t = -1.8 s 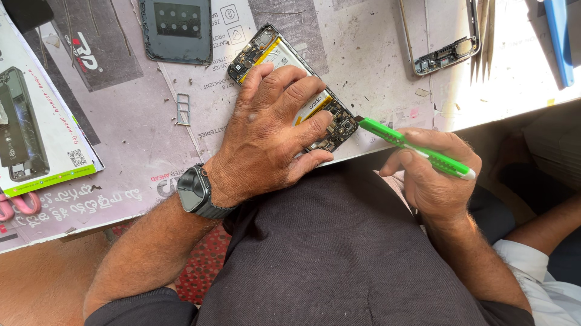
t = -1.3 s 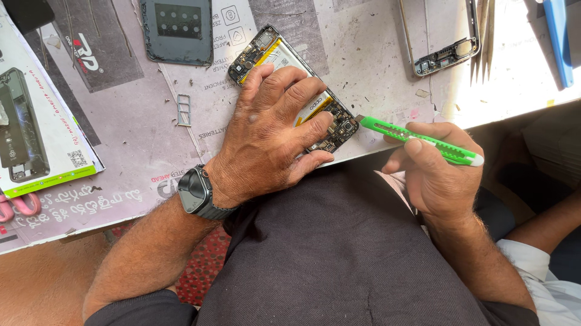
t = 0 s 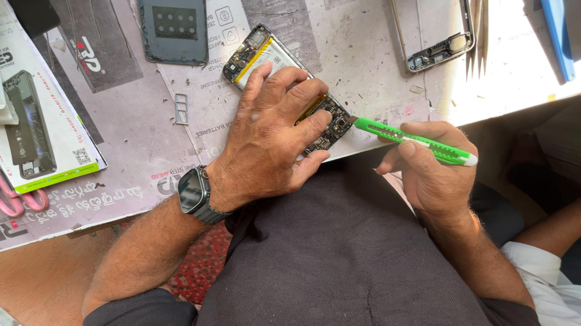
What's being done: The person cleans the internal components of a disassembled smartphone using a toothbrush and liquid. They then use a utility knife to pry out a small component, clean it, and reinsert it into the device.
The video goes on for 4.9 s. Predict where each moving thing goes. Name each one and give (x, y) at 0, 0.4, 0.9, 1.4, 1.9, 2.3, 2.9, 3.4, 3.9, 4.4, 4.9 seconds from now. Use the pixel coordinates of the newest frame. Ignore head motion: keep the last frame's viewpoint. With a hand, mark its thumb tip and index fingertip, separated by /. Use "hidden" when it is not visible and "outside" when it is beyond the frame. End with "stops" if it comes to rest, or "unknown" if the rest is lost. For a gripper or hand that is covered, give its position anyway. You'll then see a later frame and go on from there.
green utility knife: (413, 141) (415, 143) (418, 145) (429, 150) (431, 148) (423, 117) (410, 101) (380, 66) (377, 47) stops
tiny phone component: hidden hidden hidden hidden (331, 91) (325, 91) (327, 95) (330, 97) (337, 106) (336, 99) (324, 89)
left hand: (326, 162)/(329, 118) (339, 140)/(340, 111) (344, 130)/(342, 126) (338, 117)/(338, 117) (324, 108)/(326, 108) (320, 103)/(321, 105) (324, 104)/(324, 104) (327, 104)/(327, 104) (333, 115)/(336, 108) (333, 121)/(330, 91) (322, 104)/(323, 80)
right hand: (409, 143)/(405, 129) (410, 144)/(406, 130) (410, 148)/(407, 134) (423, 153)/(419, 141) (410, 133)/(428, 124) (398, 102)/(420, 94) (393, 104)/(409, 95) (367, 97)/(372, 72) (342, 115)/(365, 90) (340, 94)/(354, 95) (327, 91)/(338, 91)

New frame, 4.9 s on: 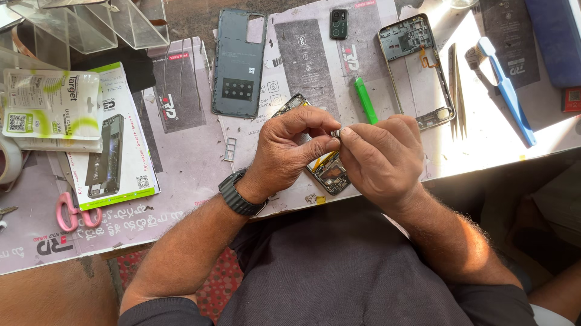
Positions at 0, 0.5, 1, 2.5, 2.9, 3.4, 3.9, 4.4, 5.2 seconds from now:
blue toothbrush: (507, 92) (507, 92) (520, 75) outside outside outside outside (343, 2) outside
clear spray bottle: hidden hidden outside outside outside outside (300, 25) (308, 24) (311, 10)
tiny phone component: (336, 134) (334, 128) (330, 129) (436, 38) outside hidden hidden hidden hidden
left hand: (335, 146)/(335, 130) (327, 138)/(330, 122) (330, 141)/(333, 125) (430, 48)/(434, 32) outside outside outside outside outside
right hand: (338, 135)/(344, 132) (340, 138)/(351, 134) (492, 83)/(512, 76) outside outside outside (319, 18)/outside (328, 25)/outside outside

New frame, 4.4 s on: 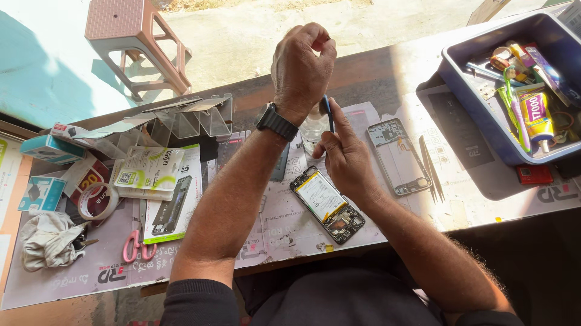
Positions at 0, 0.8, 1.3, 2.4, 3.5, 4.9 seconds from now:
blue toothbrush: (330, 122) (352, 113) (331, 127) (345, 92) (338, 201) (346, 197)
clear spray bottle: (314, 134) (315, 126) (313, 134) (323, 105) hidden hidden
tiny phone component: hidden hidden hidden (272, 128) (310, 212) (312, 215)
left hand: (331, 41)/(327, 44) (329, 44)/(329, 45) (335, 50)/(333, 53) (274, 133)/(276, 129) (307, 215)/(314, 210) (309, 218)/(317, 214)
right hand: (326, 135)/(330, 100) (327, 122)/(334, 105) (325, 140)/(328, 108) (307, 121)/(338, 79) (348, 203)/(336, 197) (349, 204)/(340, 204)

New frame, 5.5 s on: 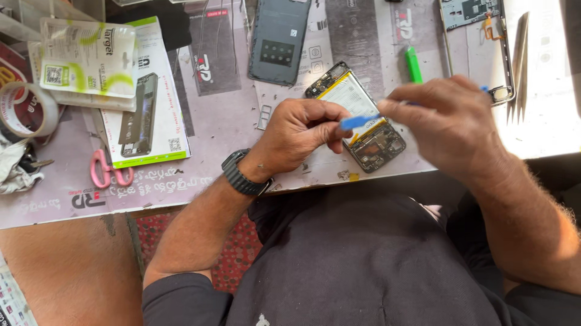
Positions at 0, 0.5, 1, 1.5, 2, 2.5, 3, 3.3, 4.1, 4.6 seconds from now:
blue toothbrush: (413, 106) (414, 107) (410, 112) (415, 99) (410, 111) (418, 102) (461, 138) (461, 157) (459, 149) (459, 155)
tiny phone component: (346, 126) (346, 127) (343, 129) (344, 124) (342, 128) (344, 124) (354, 140) (364, 152) stops
left hand: (343, 129)/(352, 123) (339, 132)/(349, 124) (339, 130)/(349, 123) (339, 131)/(349, 123) (339, 130)/(348, 124) (337, 129)/(347, 123) (351, 147)/(356, 136) (362, 157)/(369, 146) stops
right hand: (402, 109)/(387, 109) (401, 107)/(382, 106) (401, 103)/(386, 108) (397, 102)/(385, 104) (401, 102)/(384, 105) (400, 105)/(384, 109) (454, 134)/(439, 130) (445, 151)/(431, 144) stops

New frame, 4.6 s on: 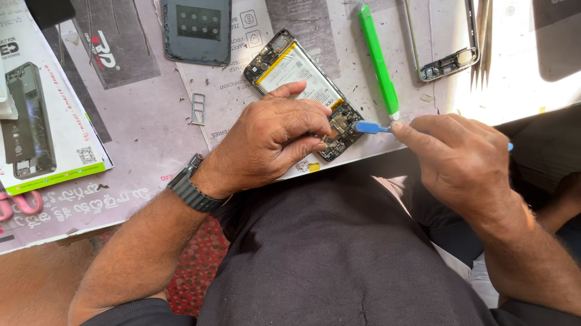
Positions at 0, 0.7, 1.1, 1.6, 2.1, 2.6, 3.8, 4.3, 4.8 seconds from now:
green utility knife: (379, 62) (379, 62) (379, 62) (379, 62) (383, 51) (424, 25) stops
blue toothbrush: (433, 136) (432, 133) (434, 137) (440, 126) (403, 88) (366, 130) outside outside (351, 80)
opened smartphone with exposed battery: (304, 95) (303, 94) (306, 96) (305, 96) (309, 105) (312, 106) (255, 67) (255, 67) (299, 49)
tiny phone component: (325, 139) (325, 138) (326, 140) (324, 140) (302, 126) (274, 108) outside outside (236, 24)
gray phone back cover: (198, 22) (198, 22) (198, 22) (198, 22) (198, 22) (198, 22) (106, 5) (89, 36) (97, 36)
left hand: (324, 146)/(329, 136) (323, 145)/(329, 134) (324, 146)/(328, 136) (325, 147)/(328, 138) (321, 151)/(327, 143) (270, 120)/(275, 104) outside outside (228, 38)/(236, 29)
right hand: (416, 127)/(400, 124) (412, 124)/(399, 124) (418, 126)/(407, 123) (414, 125)/(397, 122) (383, 80)/(394, 54) (320, 169)/(345, 87) (196, 25)/outside (165, 40)/outside (323, 128)/(319, 49)

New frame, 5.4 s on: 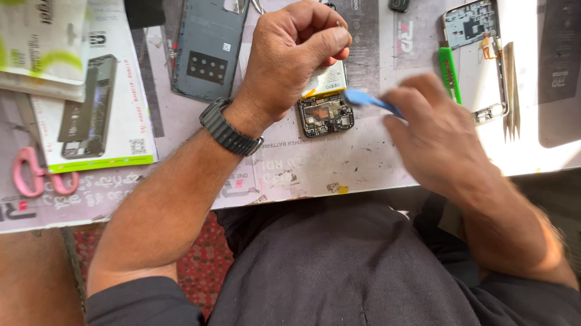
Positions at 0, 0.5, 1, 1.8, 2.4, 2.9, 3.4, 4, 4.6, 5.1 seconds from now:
blue toothbrush: (399, 111) (402, 114) (403, 109) (400, 117) (401, 114) (402, 117) (412, 103) (434, 65) (424, 75) (428, 63)
tiny phone component: (346, 30) (351, 44) (350, 44) (349, 47) (347, 46) (348, 48) (357, 53) (368, 60) (365, 65) (367, 56)
left hand: (343, 34)/(346, 37) (354, 48)/(352, 47) (353, 49)/(351, 51) (349, 51)/(348, 52) (348, 49)/(348, 50) (348, 52)/(348, 53) (353, 61)/(359, 52) (362, 68)/(372, 54) stops
right hand: (376, 123)/(384, 97) (395, 111)/(378, 108) (398, 105)/(379, 105) (393, 107)/(374, 110) (387, 116)/(374, 115) (385, 114)/(368, 113) (404, 105)/(395, 97) (422, 58)/(415, 46) (414, 65)/(409, 51) (415, 63)/(407, 51)

